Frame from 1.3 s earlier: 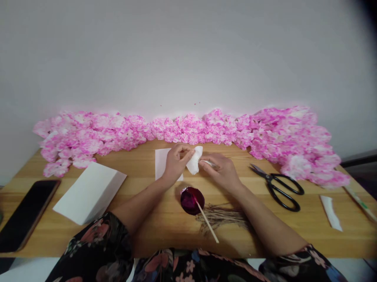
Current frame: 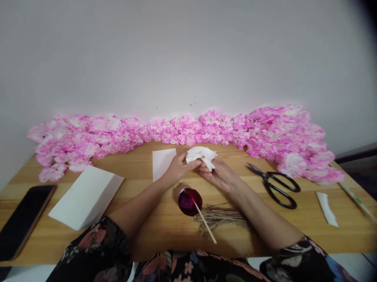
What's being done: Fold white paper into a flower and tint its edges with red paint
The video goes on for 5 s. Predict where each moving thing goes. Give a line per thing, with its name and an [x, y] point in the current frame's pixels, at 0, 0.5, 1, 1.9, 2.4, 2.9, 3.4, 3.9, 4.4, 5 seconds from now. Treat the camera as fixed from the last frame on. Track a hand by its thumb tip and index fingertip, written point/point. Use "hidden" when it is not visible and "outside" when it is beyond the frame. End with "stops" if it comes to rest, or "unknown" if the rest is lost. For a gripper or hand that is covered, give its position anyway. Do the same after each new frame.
white tissue paper flower: [201, 156] [194, 155] [197, 158] [191, 155] [194, 159] [196, 158] [196, 159] [197, 159] [198, 158] [193, 160]
left hand: [201, 161]/[200, 156] [197, 157]/[194, 155] [201, 163]/[197, 157] [194, 155]/[195, 152] [197, 161]/[195, 157] [198, 158]/[196, 154] [199, 160]/[194, 159] [199, 161]/[195, 158] [199, 163]/[196, 166] [197, 160]/[196, 161]
right hand: [201, 159]/[200, 158] [203, 157]/[201, 143] [200, 159]/[200, 159] [199, 161]/[197, 153] [203, 162]/[199, 164] [204, 161]/[201, 162] [202, 160]/[199, 157] [202, 161]/[197, 153] [202, 161]/[197, 155] [202, 161]/[193, 157]

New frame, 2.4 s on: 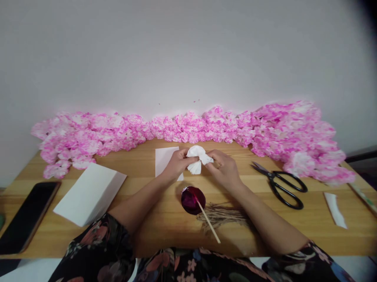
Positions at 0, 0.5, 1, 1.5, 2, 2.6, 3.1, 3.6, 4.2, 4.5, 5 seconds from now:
left hand: [200, 160]/[198, 155] [202, 157]/[199, 153] [202, 159]/[197, 157] [202, 160]/[198, 157] [202, 162]/[200, 164] [200, 159]/[199, 159] [199, 158]/[197, 160] [199, 159]/[198, 161] [204, 160]/[202, 160] [198, 158]/[198, 162] [199, 160]/[200, 164]
right hand: [206, 161]/[203, 162] [208, 159]/[205, 161] [206, 158]/[203, 156] [206, 159]/[201, 152] [206, 159]/[200, 153] [206, 160]/[196, 155] [207, 155]/[202, 147] [208, 158]/[202, 155] stops

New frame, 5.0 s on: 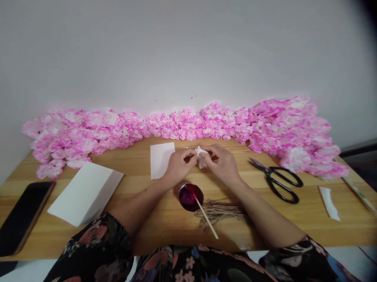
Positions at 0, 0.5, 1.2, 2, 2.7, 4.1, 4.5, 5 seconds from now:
left hand: [196, 157]/[198, 161] [195, 155]/[196, 161] [196, 155]/[197, 161] [198, 155]/[196, 162] [197, 156]/[199, 161] [198, 152]/[198, 158] [195, 147]/[198, 159] [201, 156]/[199, 159]
right hand: [203, 154]/[199, 150] [205, 150]/[201, 152] [207, 150]/[203, 150] [203, 155]/[197, 154] [202, 154]/[199, 151] [204, 153]/[201, 151] [207, 151]/[203, 155] [209, 146]/[207, 155]

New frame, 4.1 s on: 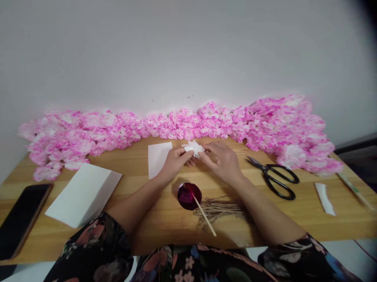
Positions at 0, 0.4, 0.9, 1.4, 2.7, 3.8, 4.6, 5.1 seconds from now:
left hand: [195, 151]/[196, 157] [193, 146]/[195, 158] [198, 155]/[197, 158] [193, 148]/[193, 155] [196, 152]/[196, 157] [195, 154]/[197, 155] [195, 156]/[193, 161] [192, 154]/[191, 148]
right hand: [202, 152]/[199, 150] [204, 149]/[201, 154] [207, 145]/[204, 154] [203, 150]/[199, 151] [200, 155]/[199, 154] [206, 146]/[199, 147] [204, 153]/[198, 148] [200, 154]/[197, 152]

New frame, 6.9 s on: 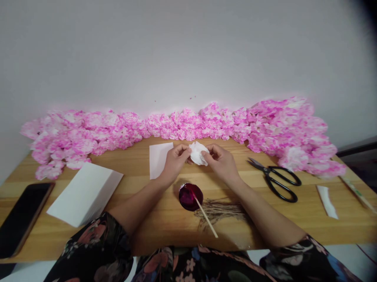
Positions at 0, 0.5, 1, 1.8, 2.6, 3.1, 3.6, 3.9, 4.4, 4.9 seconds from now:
white tissue paper flower: [199, 153] [200, 154] [200, 154] [196, 148] [191, 144] [192, 143] [195, 145] [195, 145] [196, 145] [197, 147]
left hand: [193, 148]/[192, 153] [189, 145]/[188, 148] [197, 159]/[196, 142] [197, 153]/[194, 141] [189, 150]/[187, 150] [189, 152]/[196, 152] [197, 155]/[198, 155] [198, 156]/[196, 156] [195, 151]/[193, 153] [200, 156]/[196, 159]

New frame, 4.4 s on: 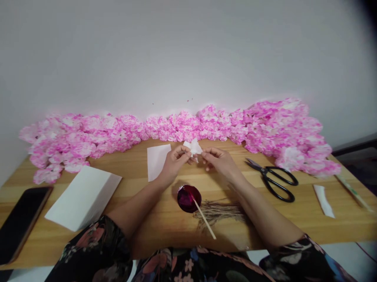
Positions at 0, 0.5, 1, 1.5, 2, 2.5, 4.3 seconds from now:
white tissue paper flower: [193, 147] [195, 148] [196, 152] [198, 153] [196, 154] [198, 154] [200, 152]
left hand: [193, 153]/[191, 155] [198, 158]/[194, 161] [195, 156]/[194, 159] [198, 160]/[197, 162] [196, 156]/[194, 160] [195, 157]/[194, 160] [192, 154]/[195, 151]
right hand: [201, 153]/[199, 154] [201, 156]/[197, 154] [200, 155]/[197, 154] [202, 154]/[200, 152] [200, 156]/[195, 154] [203, 151]/[200, 150] [223, 212]/[222, 217]

